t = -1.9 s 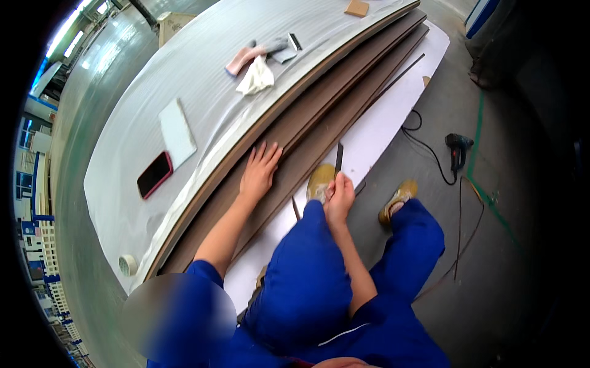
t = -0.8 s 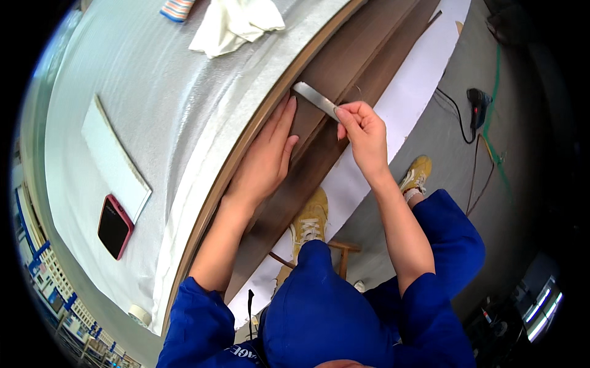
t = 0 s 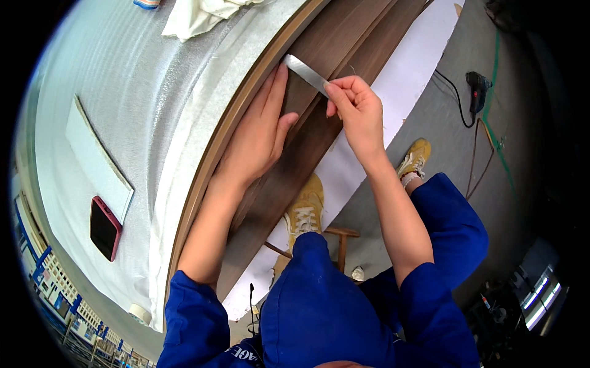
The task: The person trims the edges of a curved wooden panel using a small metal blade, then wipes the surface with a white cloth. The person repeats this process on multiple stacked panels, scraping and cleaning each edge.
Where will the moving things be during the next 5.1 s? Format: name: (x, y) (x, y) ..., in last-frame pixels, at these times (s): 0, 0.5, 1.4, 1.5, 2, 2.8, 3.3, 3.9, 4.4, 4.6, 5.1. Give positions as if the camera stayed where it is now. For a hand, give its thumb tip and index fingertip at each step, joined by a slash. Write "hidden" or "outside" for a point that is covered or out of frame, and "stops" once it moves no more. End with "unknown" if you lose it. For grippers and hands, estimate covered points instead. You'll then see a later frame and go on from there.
small metal blade: (309, 75) (312, 76) (319, 62) (320, 64) (317, 70) (312, 80) (307, 87) (303, 93) (296, 102) (294, 103) (293, 106)
right hand: (329, 85)/(328, 91) (328, 83)/(330, 91) (338, 69)/(339, 76) (337, 70)/(338, 77) unknown

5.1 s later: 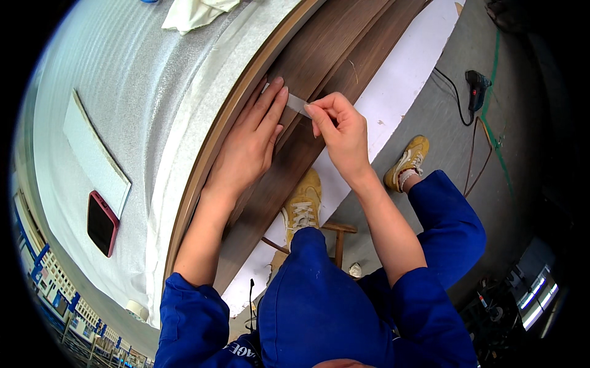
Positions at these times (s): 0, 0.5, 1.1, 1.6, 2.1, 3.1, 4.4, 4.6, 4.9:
small metal blade: (291, 101) (287, 109) (283, 118) (279, 124) (273, 137) (261, 164) (262, 156) stops

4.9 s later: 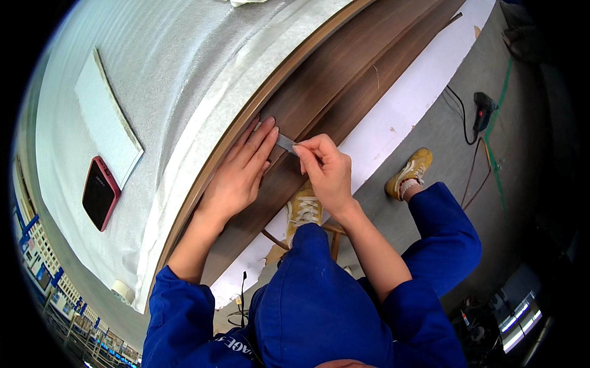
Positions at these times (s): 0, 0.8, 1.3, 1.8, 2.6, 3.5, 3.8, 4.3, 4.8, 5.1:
small metal blade: (281, 141) (268, 161) (276, 150) (268, 162) (274, 152) (308, 133) (299, 136) (300, 130) (291, 137) (292, 126)
left hand: (265, 163)/(278, 130) (251, 181)/(264, 149) (259, 170)/(273, 138) (251, 182)/(263, 152) (260, 176)/(269, 141) (274, 162)/(259, 121) (277, 160)/(261, 121) (269, 146)/(254, 116) (266, 156)/(274, 114) (270, 154)/(284, 114)
right hand: (298, 148)/(301, 152) (283, 168)/(286, 169) (293, 157)/(296, 161) (282, 169)/(285, 172) (290, 159)/(292, 161) (325, 152)/(325, 152) (319, 152)/(319, 153) (318, 147)/(318, 148) (307, 147)/(308, 151) (309, 137)/(309, 142)

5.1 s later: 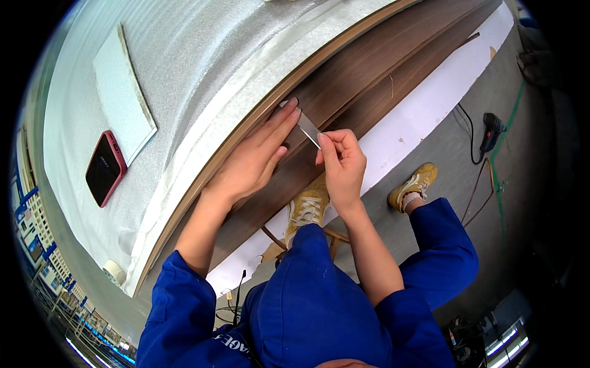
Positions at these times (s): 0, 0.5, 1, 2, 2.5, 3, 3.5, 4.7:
small metal blade: (305, 125) (307, 122) (312, 119) (298, 134) (298, 134) (307, 125) (300, 133) (294, 138)
left hand: (281, 150)/(299, 112) (287, 146)/(303, 107) (295, 142)/(312, 104) (279, 159)/(295, 121) (279, 160)/(294, 122) (287, 150)/(304, 113) (280, 159)/(296, 122) (276, 163)/(291, 126)
right hand: (321, 137)/(320, 142) (323, 131)/(323, 136) (326, 128)/(326, 132) (311, 143)/(313, 146) (312, 142)/(314, 146) (321, 133)/(323, 137) (314, 141)/(316, 145) (308, 147)/(309, 150)

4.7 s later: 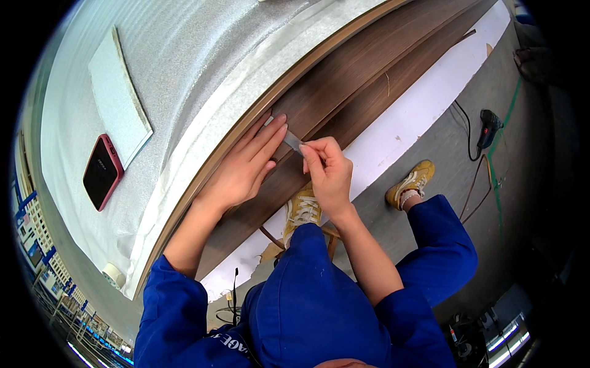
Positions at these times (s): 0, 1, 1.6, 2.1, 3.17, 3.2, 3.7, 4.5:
small metal blade: (289, 138) (297, 132) (294, 133) (319, 117) (335, 127) (335, 127) (340, 138) (439, 124)
right hand: (305, 147)/(306, 150) (311, 140)/(312, 143) (309, 141)/(311, 145) (334, 136)/(331, 141) (350, 147)/(347, 151) (350, 147)/(347, 151) (344, 158)/(349, 156) (431, 143)/(432, 145)

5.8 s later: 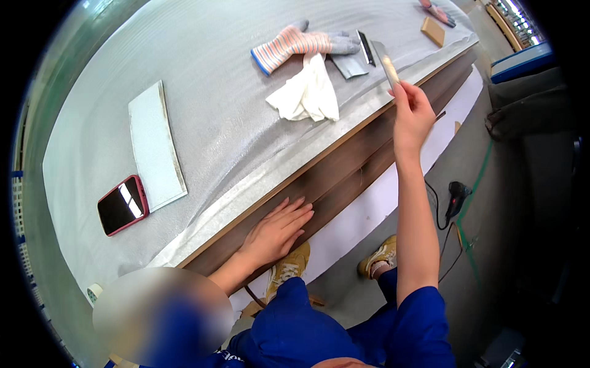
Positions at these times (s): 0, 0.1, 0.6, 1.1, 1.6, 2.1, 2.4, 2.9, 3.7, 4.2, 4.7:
small metal blade: (385, 64) (378, 51) (372, 52) (367, 54) (367, 54) (367, 54) (367, 54) hidden hidden hidden hidden
white cloth: (306, 94) (306, 94) (378, 80) (317, 233) (303, 219) (321, 200) (330, 196) (299, 219) (273, 241) (338, 189) (370, 167)
left hand: (301, 232)/(314, 213) (304, 230)/(316, 212) (299, 225)/(310, 210) (300, 228)/(307, 200) (292, 234)/(298, 215) (313, 216)/(316, 195) (322, 206)/(325, 186) (293, 237)/(293, 217) (272, 256)/(267, 233) (335, 204)/(335, 182) (370, 181)/(368, 164)
right hand: (397, 88)/(397, 85) (393, 73)/(394, 71) (434, 105)/(436, 102) (324, 222)/(325, 216) (299, 212)/(303, 212) (319, 189)/(321, 193) (328, 179)/(324, 179) (296, 208)/(290, 208) (272, 227)/(267, 226) (337, 176)/(332, 175) (365, 152)/(360, 153)

